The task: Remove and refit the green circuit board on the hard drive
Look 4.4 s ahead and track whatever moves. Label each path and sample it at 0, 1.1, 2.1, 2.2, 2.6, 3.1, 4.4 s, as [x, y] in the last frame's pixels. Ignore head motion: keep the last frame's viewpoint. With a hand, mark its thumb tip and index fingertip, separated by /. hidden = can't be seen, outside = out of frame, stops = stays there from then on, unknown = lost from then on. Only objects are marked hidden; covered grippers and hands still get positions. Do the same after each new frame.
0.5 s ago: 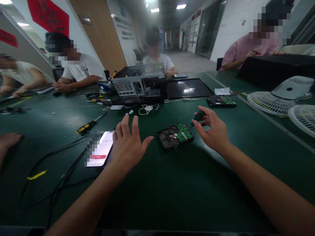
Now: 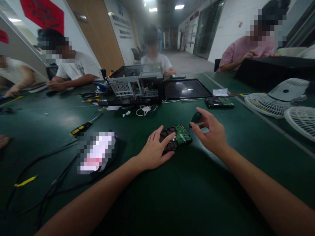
left hand: [171, 152]/[175, 134] [172, 152]/[177, 139] stops
right hand: [194, 125]/[197, 108] [195, 123]/[203, 110] [196, 124]/[202, 113] stops

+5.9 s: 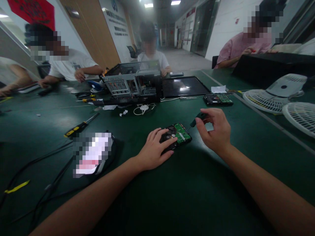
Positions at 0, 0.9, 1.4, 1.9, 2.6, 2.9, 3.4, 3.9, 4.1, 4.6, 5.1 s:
dark green-handled screwdriver: [197, 119] [196, 118] [197, 119] [197, 118] [196, 119] [196, 119] [197, 118] [197, 119] [198, 119] [196, 118] [223, 113]
right hand: [198, 121]/[201, 110] [196, 122]/[198, 108] [194, 123]/[200, 109] [194, 123]/[202, 109] [194, 125]/[200, 109] [196, 124]/[200, 108] [196, 122]/[199, 109] [197, 122]/[200, 109] [196, 122]/[200, 110] [195, 124]/[198, 108] [217, 113]/[218, 101]

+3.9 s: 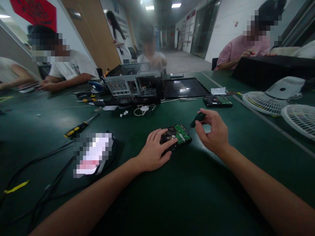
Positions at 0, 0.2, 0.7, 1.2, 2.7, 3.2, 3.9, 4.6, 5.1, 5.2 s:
hard drive with green circuit board: [175, 137] [175, 137] [174, 136] [175, 137] [174, 136] [181, 146] [185, 145] [188, 143] stops
dark green-handled screwdriver: [197, 120] [198, 120] [196, 119] [222, 114] [224, 118] [216, 121] [198, 126] [195, 127] stops
left hand: [169, 152]/[178, 139] [170, 152]/[178, 139] [170, 151]/[177, 139] [171, 151]/[174, 134] [173, 151]/[168, 128] [177, 154]/[174, 138] [171, 148]/[175, 129] [174, 146]/[179, 133] stops
right hand: [197, 123]/[200, 110] [196, 123]/[200, 111] [195, 125]/[198, 110] [216, 114]/[218, 103] [221, 120]/[223, 119] [211, 121]/[212, 121] [191, 127]/[190, 127] stops

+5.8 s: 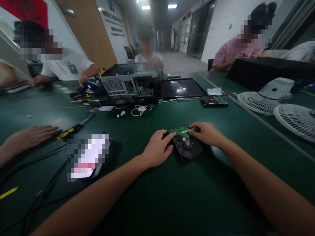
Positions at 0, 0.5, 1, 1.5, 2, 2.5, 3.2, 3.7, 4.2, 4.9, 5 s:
dark green-handled screwdriver: [196, 129] [212, 121] [203, 120] [199, 119] stops
right hand: [189, 130]/[188, 129] [206, 110]/[204, 112] [211, 105]/[206, 111] [208, 106]/[202, 111] [208, 107]/[201, 111] [212, 105]/[199, 111] [206, 108]/[196, 114] [208, 107]/[196, 110] [207, 109]/[199, 113] [205, 110]/[199, 115] [205, 110]/[200, 115]

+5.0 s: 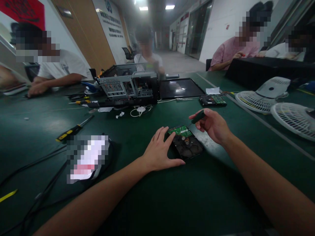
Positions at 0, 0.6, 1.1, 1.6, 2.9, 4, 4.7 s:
right hand: [203, 110]/[199, 115] [202, 111]/[195, 115] [205, 109]/[195, 110] [203, 109]/[196, 113] [202, 109]/[193, 113] [203, 108]/[194, 114] [205, 108]/[194, 111]

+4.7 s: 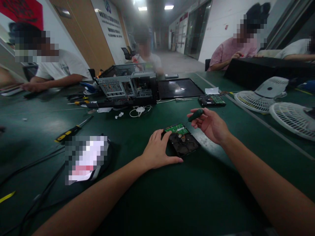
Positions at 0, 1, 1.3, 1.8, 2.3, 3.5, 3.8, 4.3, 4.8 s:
right hand: [204, 108]/[193, 111] [202, 110]/[195, 113] [202, 110]/[194, 112] [202, 112]/[195, 115] [200, 110]/[192, 116] [202, 109]/[192, 112] [200, 110]/[191, 110] [199, 111]/[192, 111] [198, 112]/[192, 115]

